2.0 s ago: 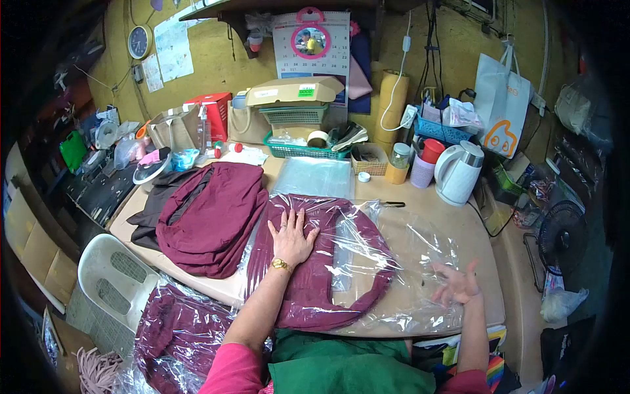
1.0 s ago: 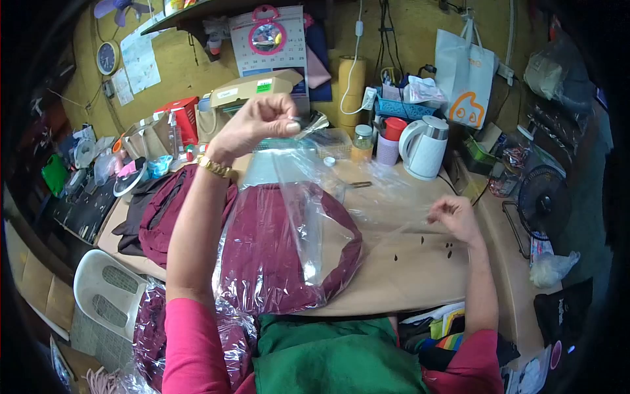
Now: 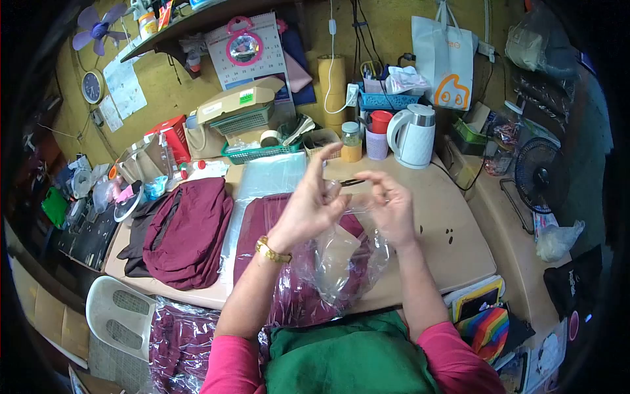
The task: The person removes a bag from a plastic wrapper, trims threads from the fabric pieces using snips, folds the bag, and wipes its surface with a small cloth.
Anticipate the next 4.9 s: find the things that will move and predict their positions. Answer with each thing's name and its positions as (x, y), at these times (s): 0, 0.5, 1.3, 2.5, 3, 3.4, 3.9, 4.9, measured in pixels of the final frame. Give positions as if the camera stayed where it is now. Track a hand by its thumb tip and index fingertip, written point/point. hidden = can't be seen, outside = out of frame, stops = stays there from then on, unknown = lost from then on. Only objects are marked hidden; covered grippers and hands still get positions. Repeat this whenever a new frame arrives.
clear plastic wrapper: (320, 258) (315, 269) (290, 262) (291, 260) (290, 261) (293, 261) (296, 259) (299, 258)
left hand: (342, 199)/(338, 149) (327, 246)/(342, 240) (344, 249)/(343, 237) (346, 255)/(333, 233) (324, 242)/(326, 243) (339, 252)/(338, 245) (346, 256)/(342, 246) (352, 257)/(351, 247)
right hand: (356, 192)/(360, 186) (364, 195)/(364, 195) (349, 219)/(333, 229) (342, 235)/(340, 241) (349, 244)/(347, 237) (340, 243)/(345, 245) (352, 247)/(350, 241) (355, 253)/(353, 256)

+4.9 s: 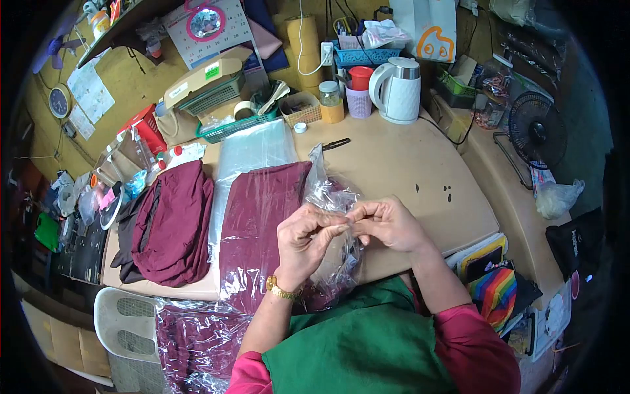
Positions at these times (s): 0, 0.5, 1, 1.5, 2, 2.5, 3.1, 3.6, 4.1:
clear plastic wrapper: (287, 236) (322, 224) (318, 224) (328, 225) (309, 226) (306, 225) (318, 222) (318, 222) (313, 225)
left hand: (346, 230)/(343, 219) (281, 206)/(261, 185) (287, 223)/(268, 205) (287, 223)/(266, 207) (287, 224)/(265, 208) (287, 224)/(263, 209) (286, 225)/(261, 209) (284, 225)/(262, 210) (388, 237)/(364, 202)
right hand: (349, 224)/(347, 228) (427, 174)/(426, 172) (364, 224)/(372, 204) (452, 161)/(459, 158) (366, 177)/(358, 177) (364, 198)/(362, 201) (394, 155)/(397, 136) (436, 179)/(442, 169) (407, 186)/(396, 184)

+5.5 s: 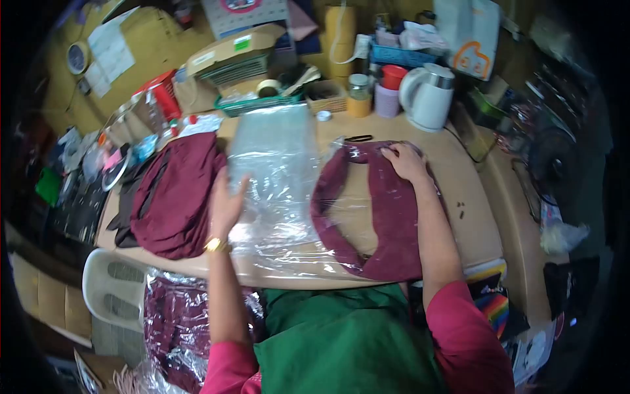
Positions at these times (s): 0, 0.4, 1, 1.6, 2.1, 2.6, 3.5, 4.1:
maroon fabric shoulder bag: (392, 212) (389, 209) (394, 214) (187, 308) (207, 342) (203, 327) stops
clear plastic wrapper: (340, 212) (333, 215) (339, 227) (172, 330) (202, 355) (195, 348) stops
left hand: (245, 179)/(225, 169) (227, 168)/(214, 169) (255, 211)/(211, 189) (115, 375)/(109, 364) (185, 373)/(171, 375) (144, 323)/(125, 311) (164, 352)/(148, 355) (159, 319)/(142, 312)

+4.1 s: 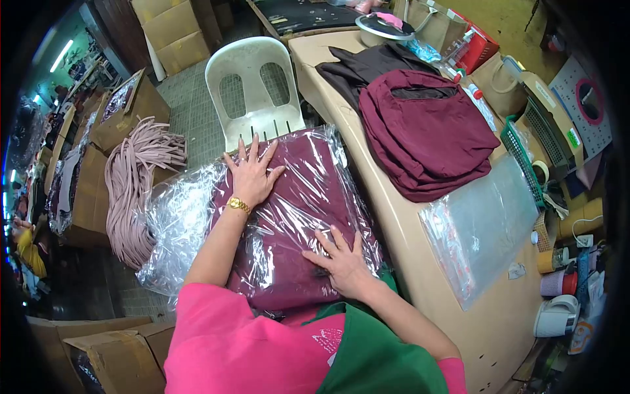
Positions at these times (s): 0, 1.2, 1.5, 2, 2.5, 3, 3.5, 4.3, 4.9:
maroon bag with dark lining: (425, 128) (425, 128) (428, 126) (479, 274) (459, 316) (460, 314) (450, 319) (451, 324) (444, 326)
black thread snips: hidden (514, 257) (523, 261) (496, 312) hidden hidden hidden hidden (490, 312)
small grey-white cloth: (516, 270) (520, 261) (534, 244) stops
left hand: (283, 169)/(276, 143) (391, 156)/(400, 134) (433, 153)/(430, 143) (472, 355)/(486, 332) (438, 321)/(467, 299) (451, 338)/(475, 321) (454, 340)/(462, 333) (457, 344)/(471, 303) (481, 237)/(479, 233)
right hand: (331, 268)/(307, 253) (519, 261)/(525, 259) (525, 263)/(526, 260) (509, 320)/(513, 309) (464, 328)/(489, 309) (514, 367)/(519, 358) (496, 292)/(493, 285) (471, 321)/(472, 316) (507, 307)/(504, 295)

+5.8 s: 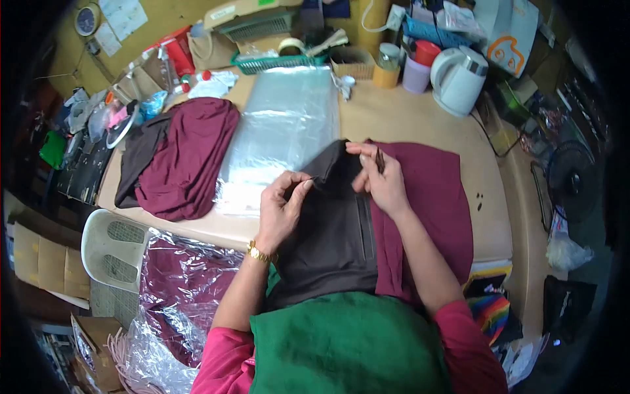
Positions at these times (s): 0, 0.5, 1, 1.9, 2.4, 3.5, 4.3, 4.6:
maroon bag with dark lining: (372, 225) (361, 230) (361, 231) (360, 235) (360, 235) (359, 230) stops
black thread snips: (379, 161) (347, 185) (345, 196) (313, 191) (346, 175) (335, 169) (355, 164) (343, 173)
left hand: (310, 187)/(308, 182) (256, 166)/(269, 166) (305, 194)/(304, 175) (291, 182)/(301, 187) (266, 185)/(280, 193) (287, 170)/(296, 182) (218, 164)/(233, 162) (304, 191)/(300, 170)
right hand: (360, 158)/(351, 153) (324, 188)/(336, 187) (324, 194)/(336, 194) (325, 195)/(327, 192) (325, 174)/(337, 168) (337, 177)/(341, 159) (330, 167)/(340, 163) (320, 171)/(331, 176)

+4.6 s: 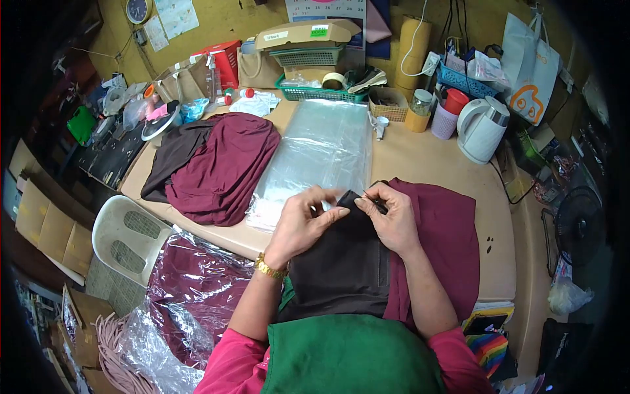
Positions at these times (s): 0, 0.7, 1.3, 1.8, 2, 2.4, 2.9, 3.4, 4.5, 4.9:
maroon bag with dark lining: (384, 253) (384, 256) (385, 258) (384, 255) (382, 256) (380, 256) (378, 255) (379, 257) (382, 255) (402, 239)
black thread snips: (377, 205) (397, 193) (405, 194) (421, 186) (411, 180) (356, 217) (348, 210) (392, 188) (404, 185) hidden
left hand: (341, 216)/(339, 197) (342, 214)/(336, 190) (350, 219)/(338, 175) (314, 209)/(309, 214) (312, 210)/(318, 221) (317, 209)/(322, 218) (315, 210)/(322, 222) (324, 222)/(330, 230) (233, 194)/(251, 194) (288, 217)/(288, 231)
right hand: (358, 200)/(366, 206) (377, 188)/(382, 198) (388, 187)/(393, 197) (404, 180)/(406, 190) (394, 183)/(402, 180) (355, 225)/(360, 208) (354, 217)/(364, 217) (365, 191)/(387, 160) (386, 184)/(380, 188) (399, 220)/(388, 199)

